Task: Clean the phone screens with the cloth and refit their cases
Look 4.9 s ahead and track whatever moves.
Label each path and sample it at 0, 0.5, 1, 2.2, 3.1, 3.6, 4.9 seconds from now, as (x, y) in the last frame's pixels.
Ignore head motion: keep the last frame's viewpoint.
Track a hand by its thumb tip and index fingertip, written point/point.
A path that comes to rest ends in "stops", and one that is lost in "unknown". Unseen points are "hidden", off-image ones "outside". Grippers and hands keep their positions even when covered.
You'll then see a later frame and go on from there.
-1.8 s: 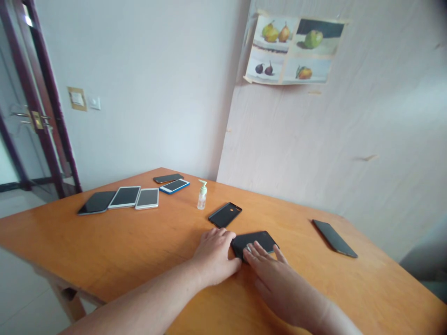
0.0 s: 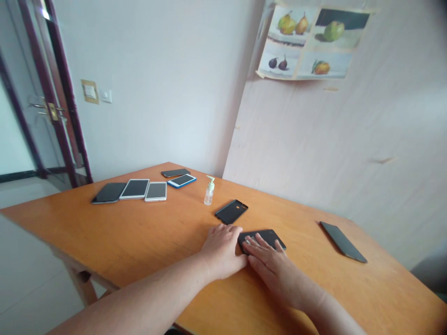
black smartphone: (262, 239) (262, 238) (253, 241) (258, 239) (258, 241) (254, 241) (251, 243)
small white cleaning cloth: hidden hidden hidden (250, 245) (259, 245) (264, 244) hidden
left hand: (247, 258)/(243, 236) (245, 255)/(244, 235) (245, 256)/(243, 234) (245, 258)/(240, 224) (245, 258)/(242, 226) (244, 257)/(242, 228) (243, 256)/(242, 230)
right hand: (254, 257)/(244, 244) (251, 252)/(242, 240) (256, 241)/(251, 230) (258, 256)/(248, 245) (274, 257)/(267, 251) (264, 239)/(258, 242) (256, 241)/(250, 233)

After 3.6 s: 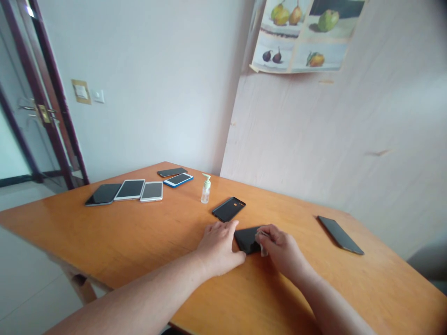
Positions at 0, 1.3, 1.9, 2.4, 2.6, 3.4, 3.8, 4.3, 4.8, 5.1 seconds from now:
black smartphone: (251, 238) (248, 240) (255, 238) (248, 238) (262, 233) (254, 238) (256, 235) (256, 235) (256, 234) (256, 238)
small white cleaning cloth: (262, 241) hidden hidden hidden hidden hidden (245, 237) hidden hidden hidden
left hand: (242, 254)/(240, 226) (240, 253)/(240, 227) (241, 253)/(239, 225) (241, 254)/(235, 218) (238, 249)/(235, 217) (242, 254)/(239, 224) stops
right hand: (262, 236)/(256, 239) (254, 238)/(248, 230) (266, 233)/(264, 225) (252, 235)/(248, 227) (241, 243)/(233, 232) (262, 239)/(258, 230) (251, 249)/(244, 238) (252, 254)/(244, 241) (253, 253)/(244, 243) (268, 245)/(262, 238)

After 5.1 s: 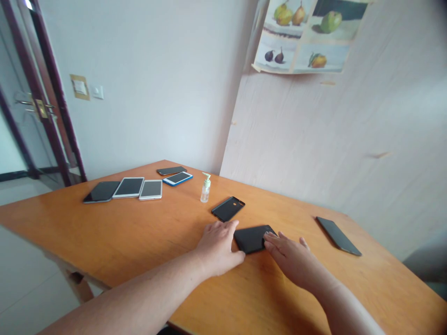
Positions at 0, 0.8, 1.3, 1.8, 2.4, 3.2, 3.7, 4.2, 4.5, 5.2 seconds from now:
small white cleaning cloth: hidden (254, 244) hidden hidden hidden hidden hidden hidden (265, 236) (274, 226)
left hand: (242, 255)/(239, 225) (241, 254)/(240, 227) (241, 251)/(236, 227) (239, 247)/(233, 232) (238, 247)/(232, 232) (238, 247)/(232, 212) (237, 244)/(231, 215) (231, 242)/(232, 221) (236, 240)/(231, 223) (238, 239)/(234, 225)
right hand: (268, 245)/(261, 239) (262, 254)/(251, 247) (259, 253)/(247, 247) (251, 248)/(240, 243) (246, 237)/(234, 232) (245, 241)/(236, 231) (245, 243)/(237, 234) (249, 249)/(241, 240) (268, 246)/(262, 245) (274, 228)/(272, 229)

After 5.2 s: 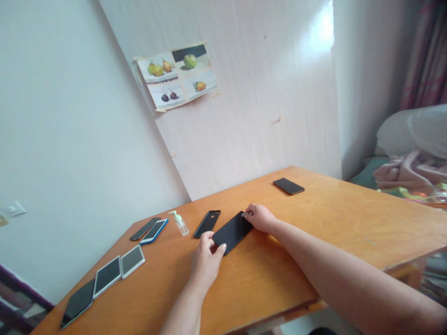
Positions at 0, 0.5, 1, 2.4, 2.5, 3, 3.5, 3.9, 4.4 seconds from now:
black smartphone: (233, 232) (232, 230) (231, 233) (230, 234) (237, 223) (238, 223) (231, 234) stops
small white cleaning cloth: (246, 214) (243, 206) (236, 215) (228, 222) (228, 223) (227, 224) (225, 225) (244, 206) (236, 213)
left hand: (223, 245)/(216, 236) (221, 245)/(217, 236) (224, 245)/(224, 250) (225, 245)/(225, 248) (224, 245)/(226, 243) (225, 246)/(227, 246) (227, 246)/(227, 248) stops
right hand: (246, 216)/(247, 217) (243, 207)/(243, 211) (237, 215)/(235, 217) (232, 221)/(229, 226) (222, 237)/(218, 242) (224, 234)/(222, 239) (229, 225)/(228, 230) (240, 207)/(241, 215) (235, 213)/(237, 220)

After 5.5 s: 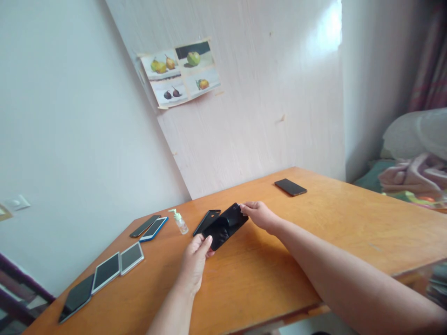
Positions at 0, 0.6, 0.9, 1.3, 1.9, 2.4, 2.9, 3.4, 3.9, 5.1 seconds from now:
left hand: (213, 238)/(213, 239) (212, 237)/(211, 241) (208, 236)/(206, 239) (207, 235)/(206, 238) (209, 236)/(210, 236) (216, 246)/(212, 228) (213, 240)/(215, 228) (216, 239)/(215, 234) (221, 241)/(221, 239) (223, 241)/(224, 240)

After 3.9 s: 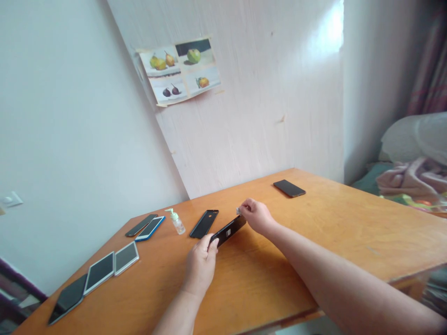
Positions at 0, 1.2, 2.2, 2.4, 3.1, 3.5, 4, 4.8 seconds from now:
black smartphone: (228, 230) (226, 231) (232, 221) (228, 230) (227, 231) (227, 234) (228, 235) (232, 241)
small white cleaning cloth: (240, 210) hidden hidden hidden (243, 211) (239, 216) (238, 221) (237, 224)
left hand: (218, 242)/(218, 240) (220, 242)/(221, 241) (218, 243)/(221, 243) (220, 243)/(221, 242) (215, 239)/(217, 243) (215, 238)/(214, 236) (228, 246)/(218, 236) (235, 260)/(219, 244)
right hand: (241, 211)/(243, 213) (236, 215)/(235, 220) (222, 233)/(218, 238) (240, 211)/(238, 216) (242, 209)/(240, 212) (242, 214)/(241, 217) (240, 219)/(240, 218) (239, 221)/(239, 224)

